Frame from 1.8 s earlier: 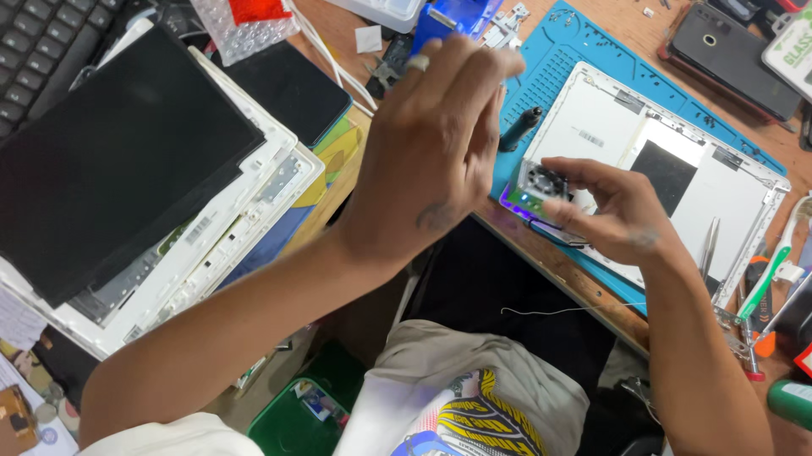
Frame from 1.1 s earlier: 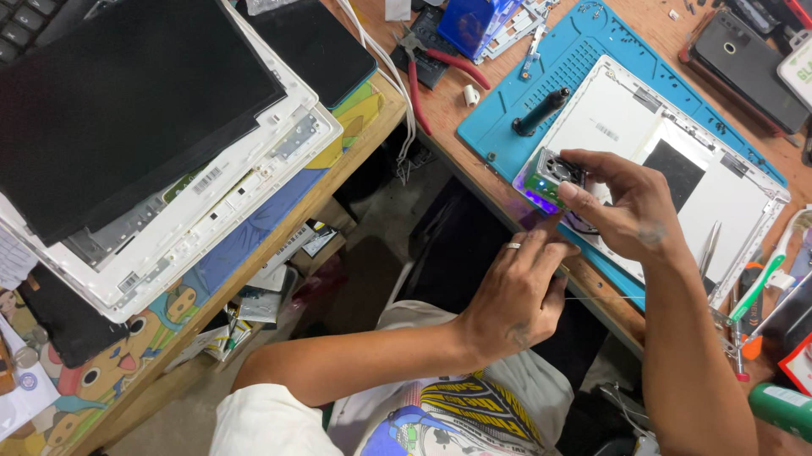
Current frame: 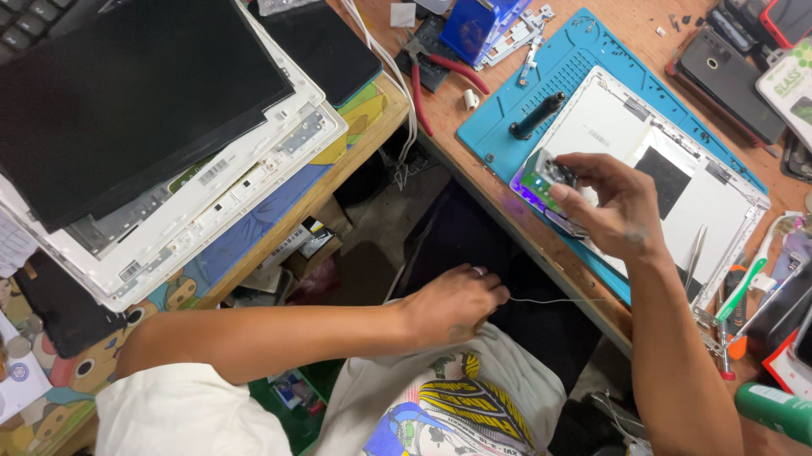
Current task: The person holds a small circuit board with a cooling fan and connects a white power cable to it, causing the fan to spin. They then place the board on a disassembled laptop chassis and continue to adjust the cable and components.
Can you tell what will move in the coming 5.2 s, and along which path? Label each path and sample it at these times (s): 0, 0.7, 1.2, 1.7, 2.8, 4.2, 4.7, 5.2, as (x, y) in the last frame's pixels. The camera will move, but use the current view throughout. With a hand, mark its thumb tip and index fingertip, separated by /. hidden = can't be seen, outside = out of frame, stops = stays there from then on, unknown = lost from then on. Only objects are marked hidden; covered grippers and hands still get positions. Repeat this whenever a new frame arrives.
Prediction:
small green circuit board with cooling fan and UV light: (549, 179) (553, 176) (553, 173) (559, 170) (599, 190) (618, 211) (604, 195) (546, 178)
left hand: (486, 316)/(499, 302) (543, 275)/(548, 238) (558, 275)/(550, 230) (571, 279)/(559, 225) (594, 263)/(586, 200) (538, 214)/(565, 201) (515, 203)/(515, 186) (499, 213)/(501, 199)
right hand: (554, 192)/(561, 162) (558, 185)/(564, 158) (559, 183)/(563, 157) (570, 180)/(573, 155) (648, 203)/(620, 181) (659, 231)/(637, 205) (630, 211)/(621, 184) (556, 188)/(557, 167)

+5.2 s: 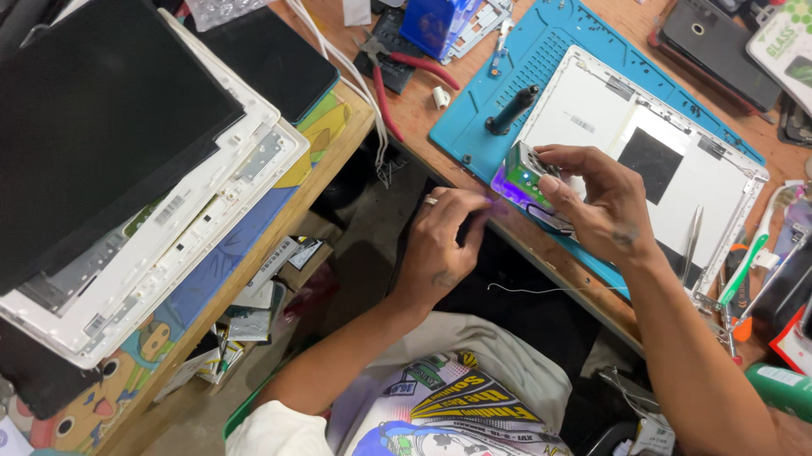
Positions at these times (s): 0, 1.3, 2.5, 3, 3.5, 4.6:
left hand: (484, 217)/(484, 203) (466, 223)/(476, 214) (462, 226)/(476, 213) (463, 227)/(477, 214) (458, 219)/(481, 202) (460, 226)/(472, 217)
right hand: (541, 184)/(542, 161) (536, 197)/(544, 171) (528, 202)/(539, 174) (524, 207)/(538, 177) (531, 200)/(541, 175) (531, 199)/(541, 173)

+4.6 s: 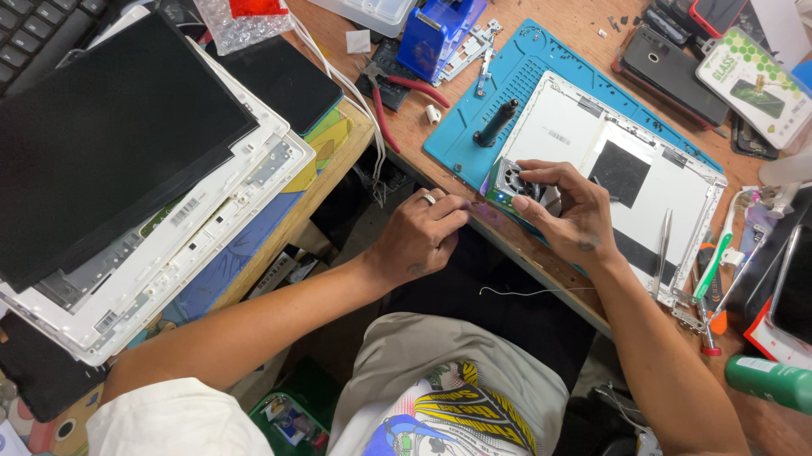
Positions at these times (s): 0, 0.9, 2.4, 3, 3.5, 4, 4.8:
left hand: (452, 229)/(463, 220) (451, 227)/(482, 192) stops

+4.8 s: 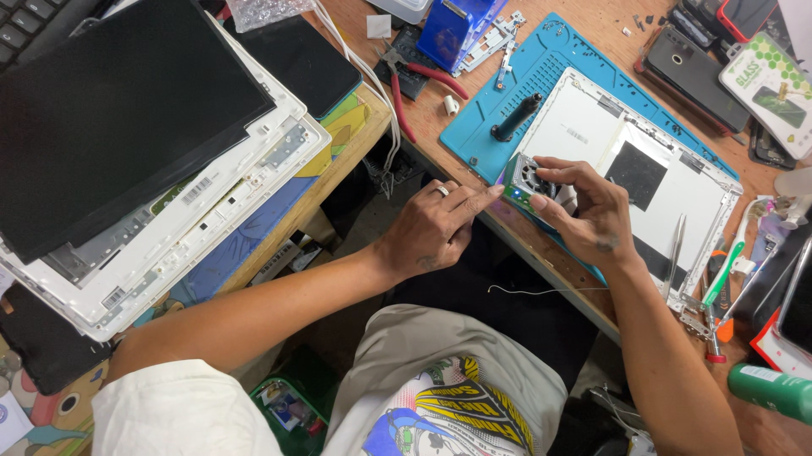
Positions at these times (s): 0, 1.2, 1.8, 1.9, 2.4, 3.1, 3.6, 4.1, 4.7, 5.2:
right hand: (532, 200)/(539, 178) (524, 207)/(533, 179) (540, 205)/(546, 166) (540, 206)/(547, 165) (601, 166)/(583, 156) (731, 163)/(697, 159) (674, 164)/(645, 160) (601, 169)/(580, 164) (523, 219)/(544, 165) (543, 193)/(546, 167)

